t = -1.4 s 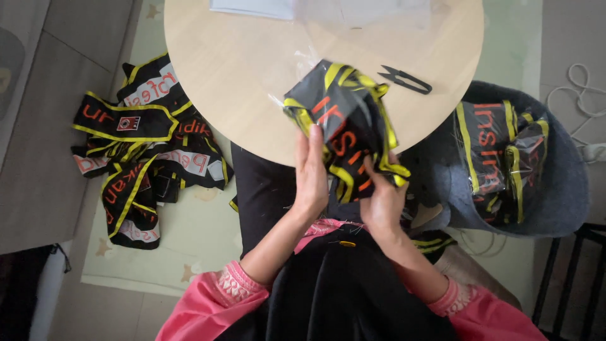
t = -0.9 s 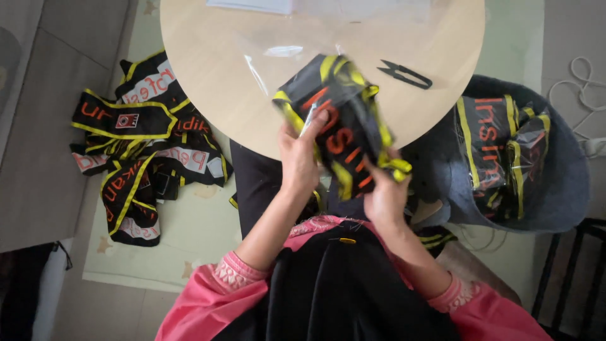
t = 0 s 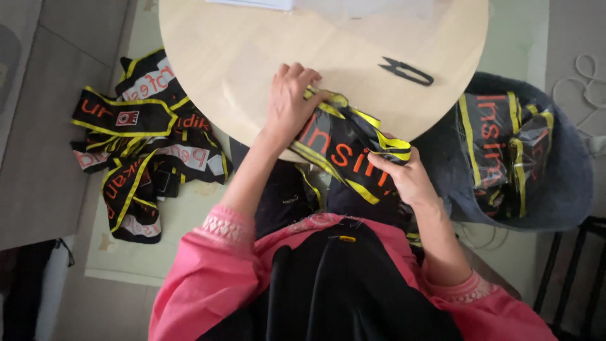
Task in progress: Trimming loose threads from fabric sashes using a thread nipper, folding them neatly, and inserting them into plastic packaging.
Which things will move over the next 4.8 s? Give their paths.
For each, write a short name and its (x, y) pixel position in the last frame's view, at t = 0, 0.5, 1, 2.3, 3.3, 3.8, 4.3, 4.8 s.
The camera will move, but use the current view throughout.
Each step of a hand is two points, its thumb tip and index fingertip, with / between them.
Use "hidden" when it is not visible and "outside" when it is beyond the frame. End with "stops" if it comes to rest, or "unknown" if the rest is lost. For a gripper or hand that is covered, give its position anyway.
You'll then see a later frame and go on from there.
folded black sash with yellow trim: (348, 147) (355, 121) (343, 108) (299, 68) (337, 109) (390, 201) (411, 261) hidden
clear plastic bag: (308, 109) (307, 84) (323, 77) (299, 70) (337, 109) (390, 203) (411, 261) hidden
left hand: (326, 92)/(317, 77) (300, 139)/(299, 133) (341, 120)/(298, 99) (320, 140)/(277, 106) (318, 165)/(316, 165) (376, 251)/(378, 244) (332, 228)/(336, 220) (235, 188)/(225, 179)
right hand: (370, 155)/(371, 138) (375, 142)/(385, 130) (366, 141)/(373, 135) (316, 119)/(315, 103) (340, 164)/(347, 151) (387, 256)/(376, 235) (426, 280)/(417, 261) (398, 217)/(396, 216)

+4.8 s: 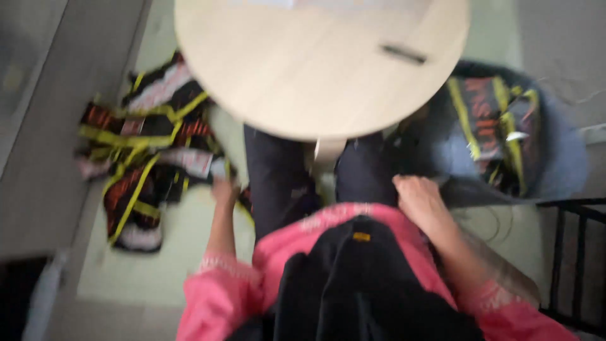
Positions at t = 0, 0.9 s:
loose black sash with yellow trim: (142, 182) (295, 123)
left hand: (238, 182)/(227, 174) (273, 67)/(278, 69)
right hand: (405, 188)/(402, 189) (300, 115)/(300, 31)

